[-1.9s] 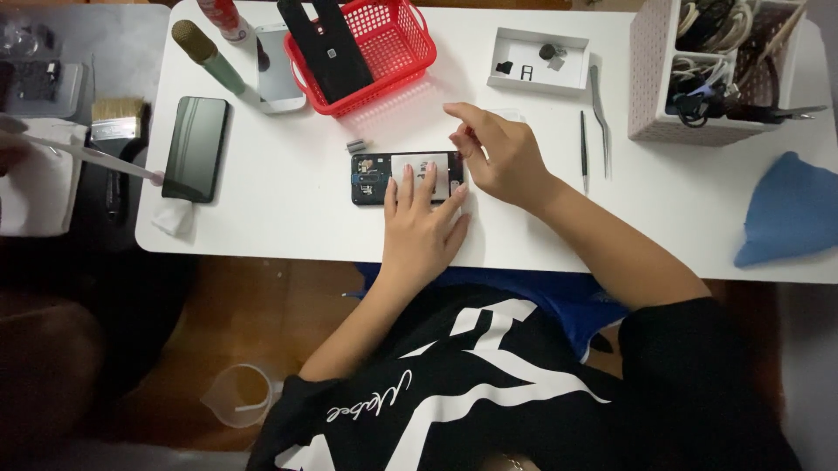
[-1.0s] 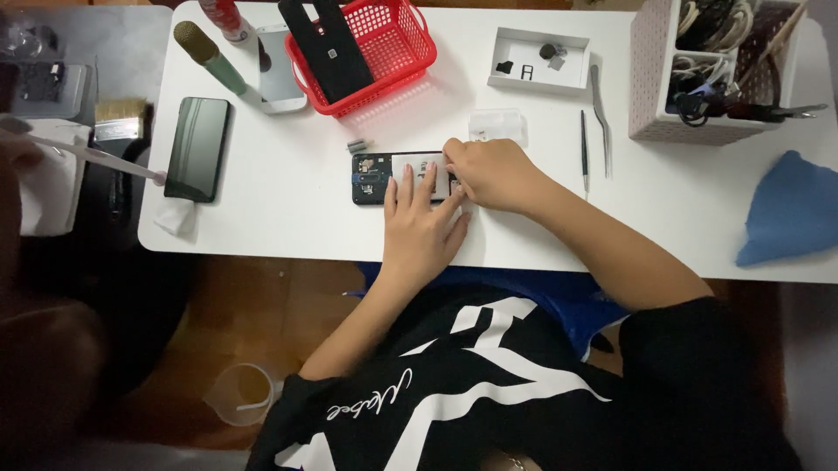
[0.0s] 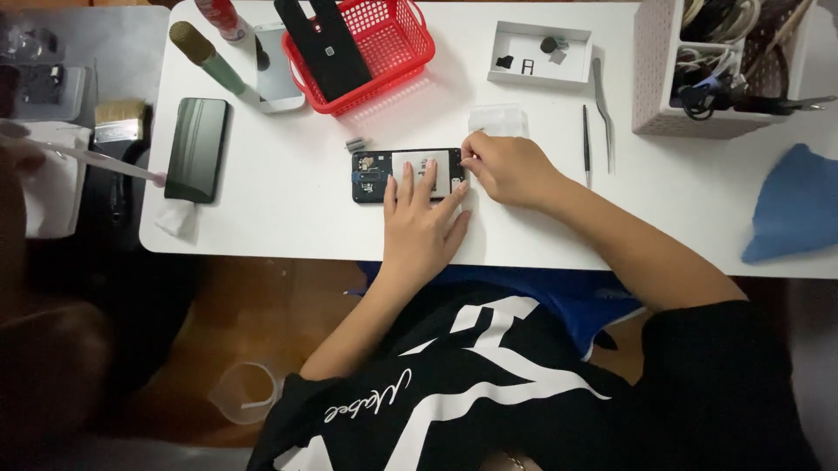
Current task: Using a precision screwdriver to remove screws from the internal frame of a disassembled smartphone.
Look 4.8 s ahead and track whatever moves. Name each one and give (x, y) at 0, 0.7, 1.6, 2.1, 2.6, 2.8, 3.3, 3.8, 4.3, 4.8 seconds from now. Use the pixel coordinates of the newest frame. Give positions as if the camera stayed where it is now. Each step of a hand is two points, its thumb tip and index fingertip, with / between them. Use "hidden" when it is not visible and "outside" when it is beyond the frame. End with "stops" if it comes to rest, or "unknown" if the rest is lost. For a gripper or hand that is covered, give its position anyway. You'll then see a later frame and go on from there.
red precision screwdriver: hidden (477, 139) (491, 137) stops
left hand: (463, 214)/(464, 188) (463, 213)/(464, 187) (465, 213)/(465, 186) (467, 210)/(463, 186) (466, 209)/(464, 185) (467, 210)/(463, 185) (467, 209)/(463, 185) (467, 210)/(462, 182) (478, 211)/(464, 169) (476, 211)/(463, 171)
right hand: (467, 162)/(473, 159) (477, 145)/(468, 144) (495, 123)/(495, 121) (505, 110)/(507, 111) (500, 109)/(504, 111) (500, 110)/(504, 112) (500, 110)/(503, 111) (498, 113)/(501, 116) (495, 117)/(499, 119) (504, 113)/(507, 113)

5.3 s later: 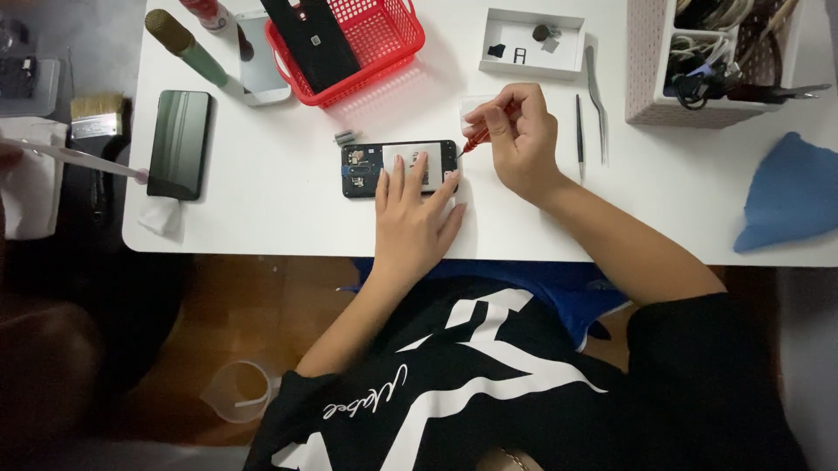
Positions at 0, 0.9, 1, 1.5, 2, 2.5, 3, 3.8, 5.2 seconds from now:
left hand: (460, 201)/(454, 176) (461, 205)/(455, 175) (461, 203)/(450, 173) (461, 203)/(452, 173) (469, 202)/(446, 157) (473, 206)/(450, 155) stops

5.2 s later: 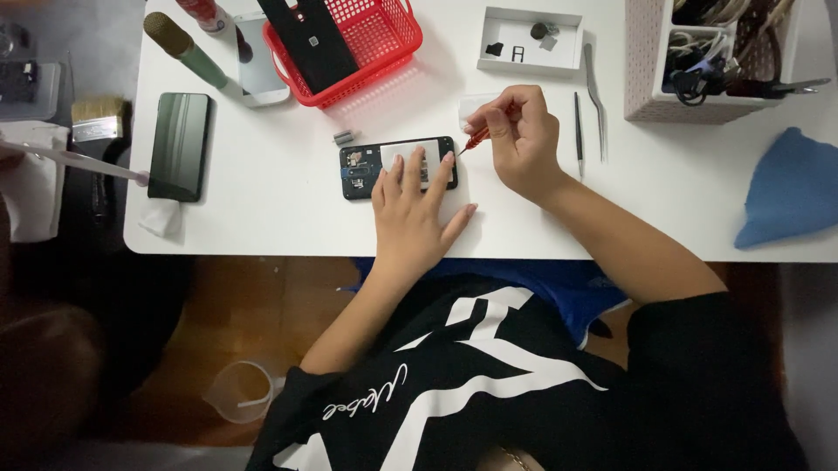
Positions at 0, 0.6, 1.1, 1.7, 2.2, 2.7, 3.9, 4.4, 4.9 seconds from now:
right hand: (491, 108)/(495, 109) (488, 110)/(491, 111) (487, 113)/(489, 112) (500, 82)/(508, 87) stops

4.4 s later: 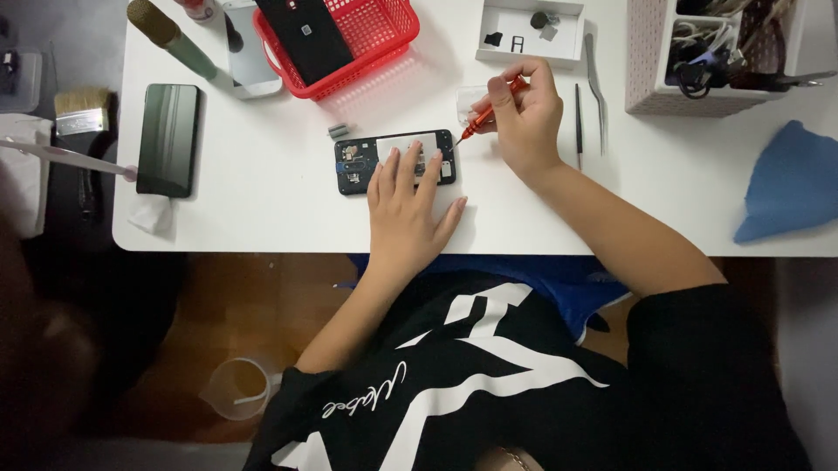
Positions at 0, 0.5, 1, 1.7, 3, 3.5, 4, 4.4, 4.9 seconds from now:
red precision screwdriver: (490, 111) (490, 112) (490, 112) (489, 112) hidden (454, 134) (454, 123) stops
right hand: (494, 75)/(504, 80) (495, 76)/(504, 80) (493, 77)/(504, 81) (492, 80)/(502, 83) (445, 124)/(437, 96) (453, 114)/(445, 74) (453, 117)/(440, 76) (445, 122)/(427, 83) (447, 124)/(440, 82)

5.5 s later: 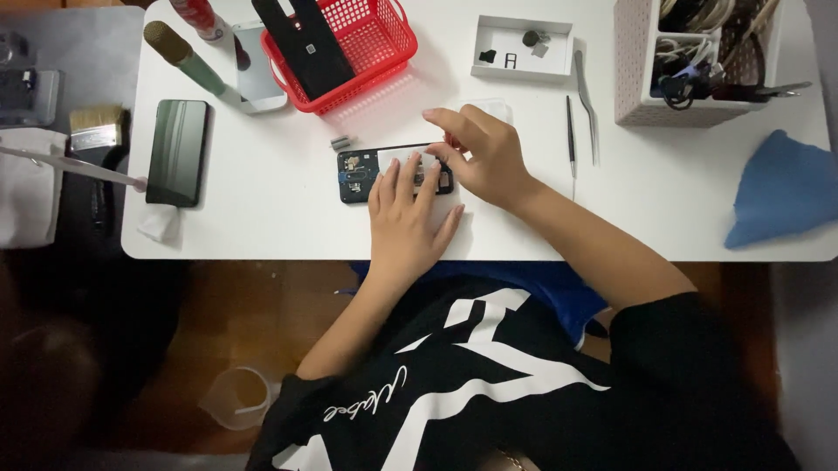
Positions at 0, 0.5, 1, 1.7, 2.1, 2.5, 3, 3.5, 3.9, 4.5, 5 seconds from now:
red precision screwdriver: (450, 139) (454, 132) (446, 138) (452, 131) (449, 133) (446, 128) (515, 90) (493, 100) (485, 106) (488, 105) (502, 97)
right hand: (432, 144)/(429, 109) (437, 141)/(437, 101) (437, 146)/(432, 119) (437, 135)/(434, 103) (437, 141)/(438, 109) (442, 143)/(442, 102) (512, 70)/(530, 44) (489, 93)/(496, 74) (480, 100)/(483, 80) (484, 97)/(486, 78) (506, 77)/(512, 59)

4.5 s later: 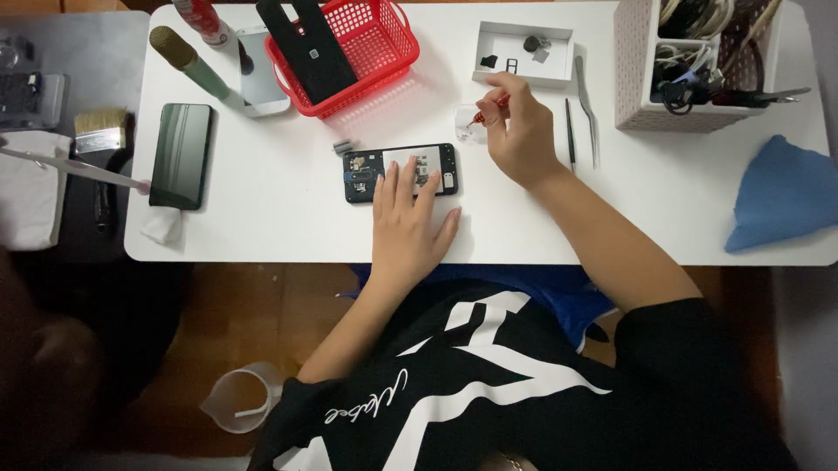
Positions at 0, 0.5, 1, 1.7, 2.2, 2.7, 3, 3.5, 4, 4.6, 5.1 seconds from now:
red precision screwdriver: (490, 110) (503, 102) (508, 98) (490, 114) (476, 126) (473, 128) stops
left hand: (454, 209)/(437, 175) (455, 208)/(436, 173) (455, 209)/(437, 175) (455, 209)/(436, 174) (455, 208)/(435, 170) (455, 208)/(435, 170) (455, 209)/(435, 170) (456, 210)/(450, 178) (453, 209)/(450, 183) (449, 207)/(449, 195) (448, 206)/(448, 199)
right hand: (485, 101)/(488, 83) (508, 82)/(513, 65) (514, 78)/(518, 62) (490, 95)/(493, 79) (475, 107)/(477, 93) (474, 108)/(475, 94) (474, 108)/(474, 94) (474, 105)/(476, 93) (475, 107)/(475, 94) (472, 112)/(471, 97) (469, 114)/(467, 101)

